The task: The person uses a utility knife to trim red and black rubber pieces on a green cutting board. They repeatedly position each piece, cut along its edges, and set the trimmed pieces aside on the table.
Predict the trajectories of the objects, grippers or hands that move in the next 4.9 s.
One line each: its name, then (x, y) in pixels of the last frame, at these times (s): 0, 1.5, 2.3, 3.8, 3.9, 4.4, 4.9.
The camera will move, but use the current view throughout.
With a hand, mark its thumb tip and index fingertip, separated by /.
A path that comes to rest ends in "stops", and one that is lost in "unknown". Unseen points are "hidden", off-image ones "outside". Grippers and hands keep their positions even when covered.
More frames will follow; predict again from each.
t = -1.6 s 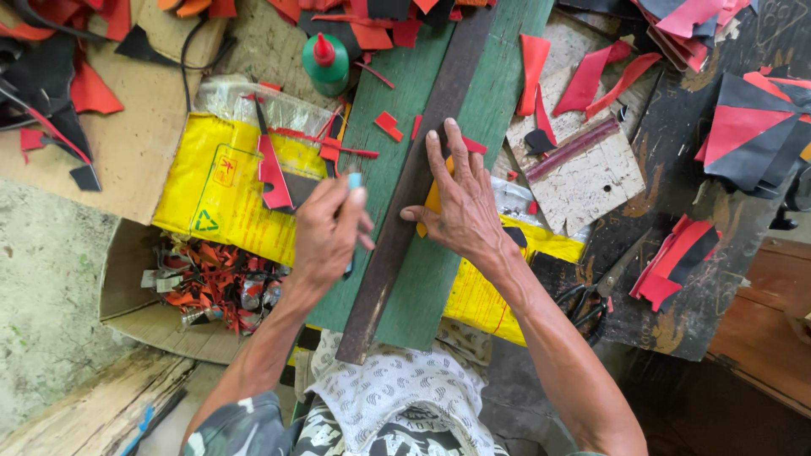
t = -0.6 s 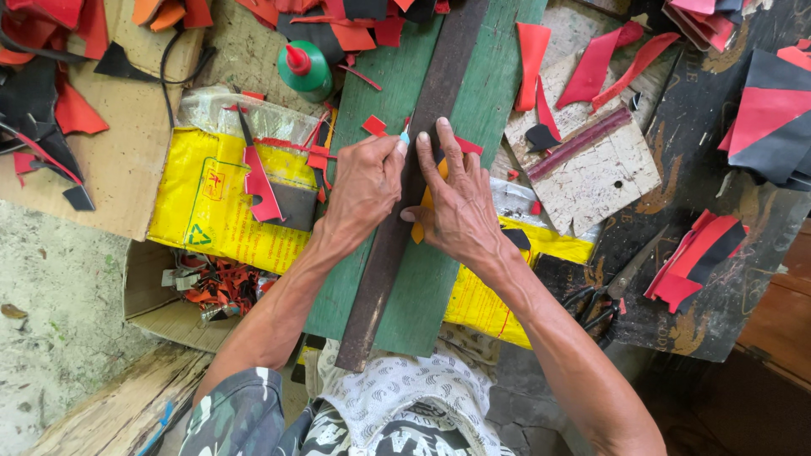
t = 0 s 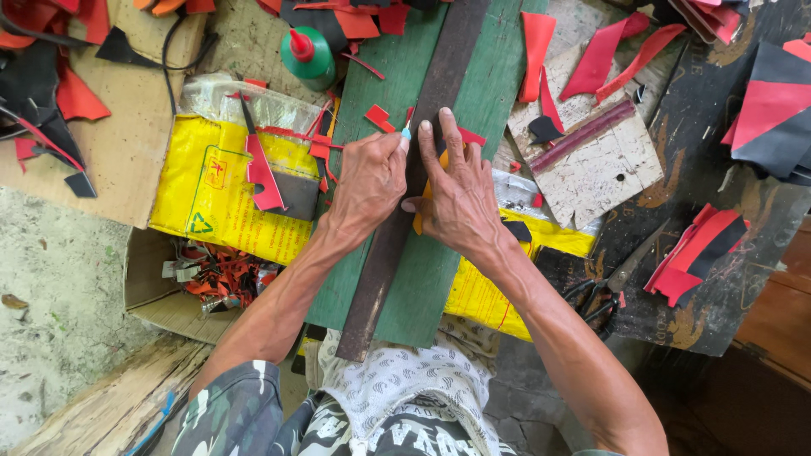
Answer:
light blue utility knife: (405, 134) (368, 252) (406, 130) (374, 241) (373, 244) (392, 161) (405, 132)
left hand: (405, 138)/(398, 152) (368, 257)/(369, 255) (407, 130)/(404, 139) (370, 256)/(373, 229) (369, 258)/(372, 232) (392, 168)/(392, 147) (404, 138)/(404, 133)

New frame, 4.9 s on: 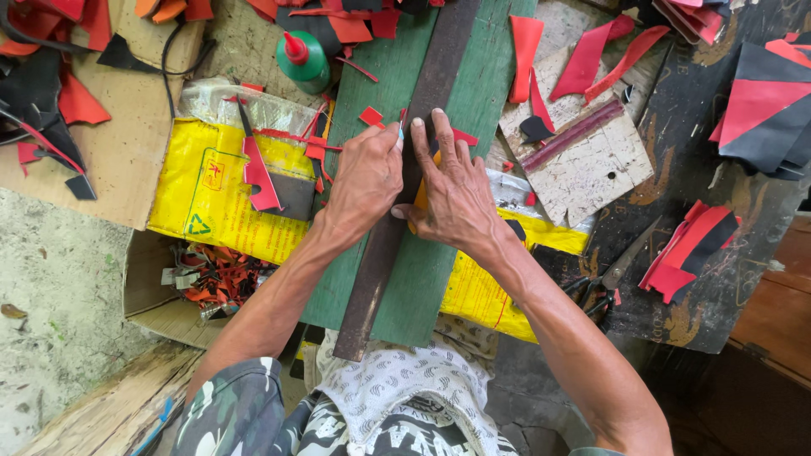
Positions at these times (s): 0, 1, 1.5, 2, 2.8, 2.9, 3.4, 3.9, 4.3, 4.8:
light blue utility knife: (399, 134) (397, 147) (370, 241) (383, 167) (400, 133) (401, 134) (398, 140) (385, 191) (370, 237) (347, 211)
left hand: (397, 139)/(398, 135) (396, 155)/(397, 151) (365, 255)/(368, 234) (379, 177)/(381, 154) (400, 136)/(401, 124) (399, 136)/(400, 130) (395, 155)/(398, 143) (379, 208)/(383, 193) (368, 249)/(371, 230) (346, 219)/(347, 198)
right hand: (404, 218)/(419, 119) (406, 216)/(417, 122) (402, 215)/(421, 119) (406, 217)/(419, 121) (404, 218)/(418, 121) (404, 218)/(418, 121) (406, 217)/(418, 121) (405, 214)/(419, 119) (405, 207)/(421, 118) (406, 193)/(407, 112)

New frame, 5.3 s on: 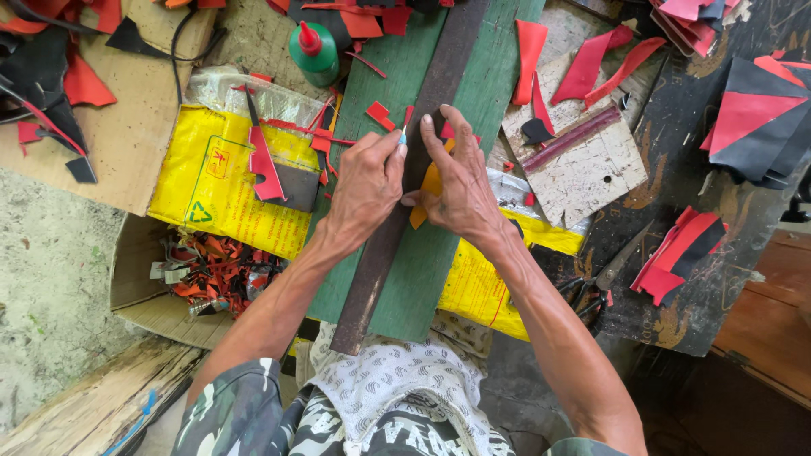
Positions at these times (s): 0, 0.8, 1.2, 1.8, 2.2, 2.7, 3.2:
light blue utility knife: (402, 141) (404, 136) (406, 130) (326, 183) (351, 260) (332, 252) (329, 249)
long dark metal ruler: (409, 175) (409, 175) (409, 175) (409, 175) (410, 167) (390, 150) (388, 150)
red, black and yellow rubber piece: (436, 167) (436, 167) (436, 167) (436, 167) (439, 164) (467, 151) (707, 211)
left hand: (402, 146)/(402, 136) (404, 142)/(403, 139) (408, 136)/(404, 135) (331, 199)/(330, 179) (381, 264)/(349, 236) (361, 274)/(330, 243) (353, 258)/(326, 245)
right hand: (409, 204)/(427, 120) (406, 206)/(424, 117) (410, 205)/(424, 115) (406, 181)/(424, 107) (442, 133)/(442, 117) (506, 128)/(516, 123) (773, 188)/outside

